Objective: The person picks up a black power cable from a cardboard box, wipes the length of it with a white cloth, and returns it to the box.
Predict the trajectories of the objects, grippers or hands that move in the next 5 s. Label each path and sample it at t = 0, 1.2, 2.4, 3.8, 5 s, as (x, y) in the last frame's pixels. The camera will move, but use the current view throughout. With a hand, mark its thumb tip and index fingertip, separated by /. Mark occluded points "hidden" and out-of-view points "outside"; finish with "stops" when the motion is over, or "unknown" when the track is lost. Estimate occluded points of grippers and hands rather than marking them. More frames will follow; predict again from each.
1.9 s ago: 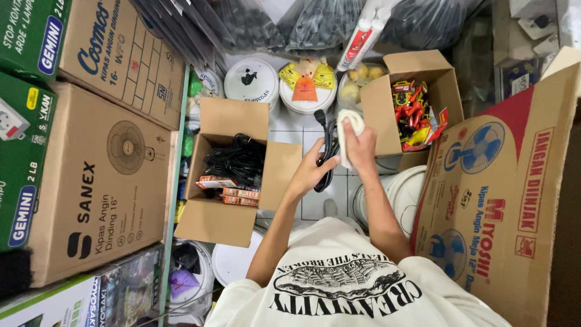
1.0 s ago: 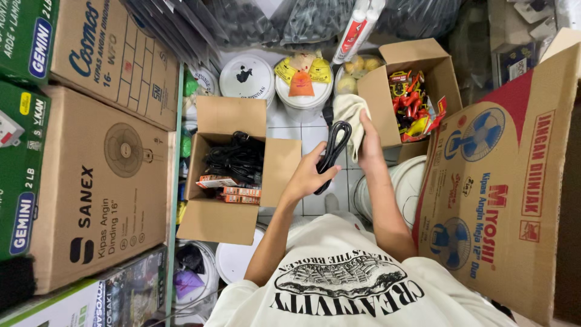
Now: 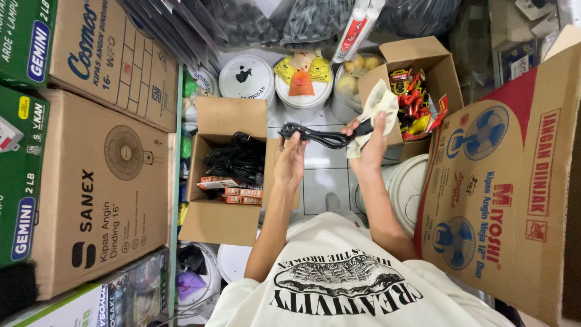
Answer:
black power cable: (322, 138) (300, 141) (379, 98) outside outside
white cloth: (377, 111) (352, 134) (386, 64) outside outside
left hand: (295, 134)/(292, 127) (283, 130)/(310, 125) (383, 90)/(382, 110) outside outside
right hand: (386, 114)/(363, 118) (355, 135)/(347, 129) (396, 82)/(396, 74) outside outside

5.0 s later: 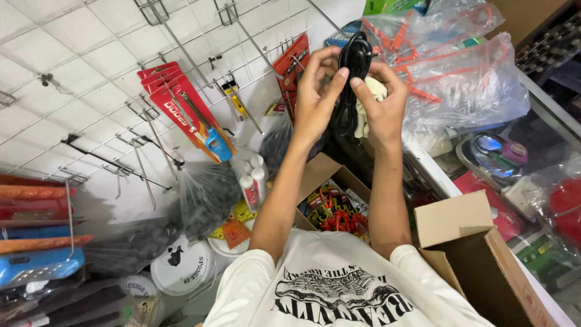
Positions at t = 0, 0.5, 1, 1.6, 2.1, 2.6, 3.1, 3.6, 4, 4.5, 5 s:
black power cable: (351, 80) (378, 84) (377, 66) (362, 55) (348, 36) (322, 26) (299, 17) (301, 15) outside outside (303, 9)
white cloth: (369, 100) (381, 120) (366, 123) (371, 128) (360, 78) (340, 46) (318, 29) (321, 52) (324, 37) (326, 34) (322, 56)
left hand: (346, 74)/(340, 54) (342, 88)/(343, 71) (370, 40)/(364, 21) (350, 25)/(348, 7) (333, 57)/(345, 36) (324, 52)/(318, 29) (284, 44)/(267, 28) (295, 19)/outside (301, 0)/outside (309, 8)/outside (293, 28)/outside
right hand: (354, 81)/(359, 68) (405, 95)/(412, 66) (378, 94)/(379, 81) (362, 102)/(380, 72) (343, 71)/(362, 28) (320, 35)/(335, 20) (298, 17)/(311, 2) (306, 17)/(311, 1) (308, 16)/(315, 5) (308, 28)/(311, 11) (310, 32)/(316, 2)

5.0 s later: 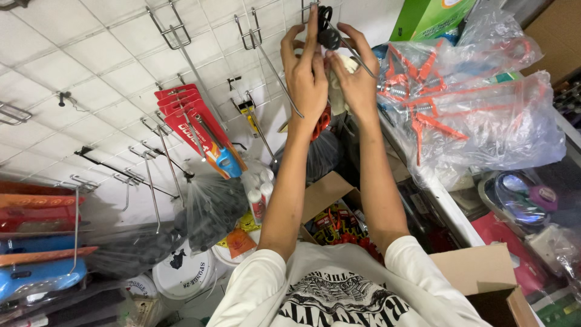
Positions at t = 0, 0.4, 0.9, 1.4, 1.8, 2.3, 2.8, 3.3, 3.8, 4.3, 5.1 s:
black power cable: (326, 32) (300, 40) hidden hidden hidden hidden hidden hidden hidden hidden hidden
white cloth: (340, 80) (349, 102) (289, 193) (214, 276) outside outside outside outside outside outside (207, 286)
black power cable: hidden hidden hidden hidden hidden hidden hidden outside outside outside (195, 287)
left hand: (314, 49)/(315, 14) (305, 82)/(285, 56) (257, 206)/(261, 195) (168, 321)/(174, 310) outside outside outside outside outside outside (200, 307)/(195, 295)
right hand: (330, 55)/(341, 26) (350, 72)/(357, 63) (279, 182)/(281, 178) (207, 271)/(208, 260) outside outside outside outside outside outside (202, 252)/(195, 270)

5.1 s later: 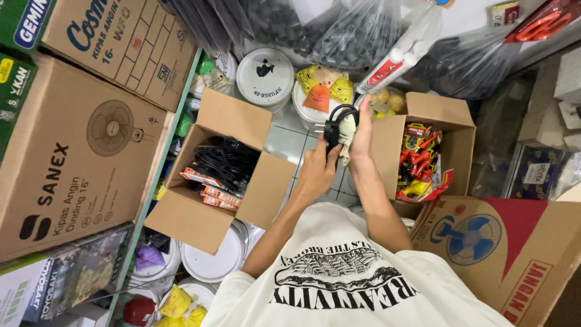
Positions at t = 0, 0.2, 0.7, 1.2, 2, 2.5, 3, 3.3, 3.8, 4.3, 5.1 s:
white cloth: (347, 134) (348, 130) (355, 100) (333, 119) (343, 115) (349, 112) (327, 159) (321, 165) (340, 146) (331, 111) (377, 126)
black power cable: (338, 127) (335, 132) (327, 143) (329, 148) (308, 114) (304, 128) (307, 131) (310, 127) (305, 122) (311, 134) (349, 99)
left hand: (338, 147)/(331, 135) (332, 138)/(334, 142) (321, 138)/(332, 151) (323, 142)/(328, 155) (308, 134)/(308, 127) (282, 125)/(286, 132) (293, 134)/(291, 125) (310, 137)/(299, 106) (299, 117)/(309, 116) (308, 122)/(309, 110) (348, 103)/(340, 70)
right hand: (370, 99)/(345, 113) (370, 91)/(342, 101) (385, 88)/(358, 88) (363, 102)/(353, 111) (324, 108)/(321, 119) (367, 95)/(346, 98) (337, 124)/(330, 134) (330, 131)/(318, 142) (335, 131)/(333, 126) (337, 136)/(340, 115) (358, 123)/(364, 106)

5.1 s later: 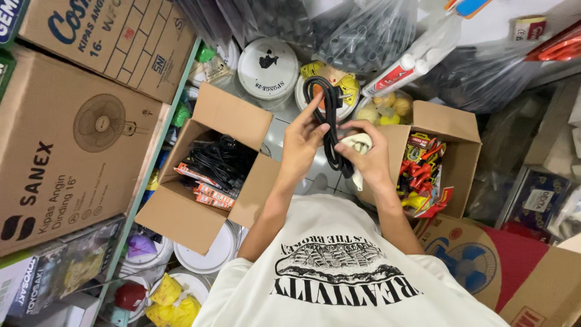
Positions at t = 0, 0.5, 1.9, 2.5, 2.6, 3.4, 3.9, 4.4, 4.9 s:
white cloth: (357, 152) (384, 143) (442, 139) (568, 104) outside outside outside outside outside
black power cable: (329, 123) (366, 112) (440, 120) (579, 70) outside outside outside outside outside
left hand: (328, 128)/(321, 93) (357, 122)/(346, 93) (396, 118)/(401, 116) (562, 87)/(571, 70) outside outside outside outside outside
right hand: (337, 147)/(345, 130) (365, 135)/(368, 127) (469, 130)/(469, 127) outside outside outside outside outside outside

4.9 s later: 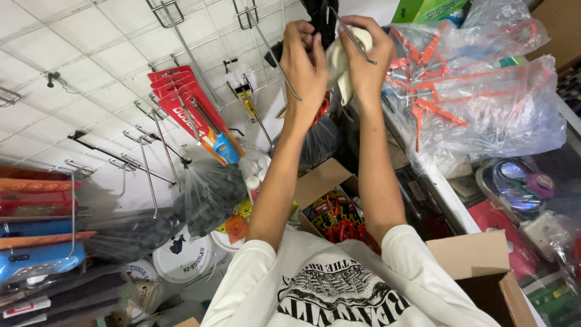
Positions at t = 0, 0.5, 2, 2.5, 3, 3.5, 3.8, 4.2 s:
white cloth: (345, 59) (311, 139) outside outside outside outside outside (196, 326)
black power cable: (324, 20) (318, 34) hidden hidden hidden hidden hidden hidden
black power cable: hidden hidden hidden hidden hidden outside outside (181, 310)
left hand: (317, 37)/(309, 30) (288, 142)/(291, 137) outside outside outside outside outside (170, 309)/(163, 296)
right hand: (344, 30)/(347, 21) (307, 121)/(310, 120) outside outside outside outside outside (180, 309)/(194, 310)

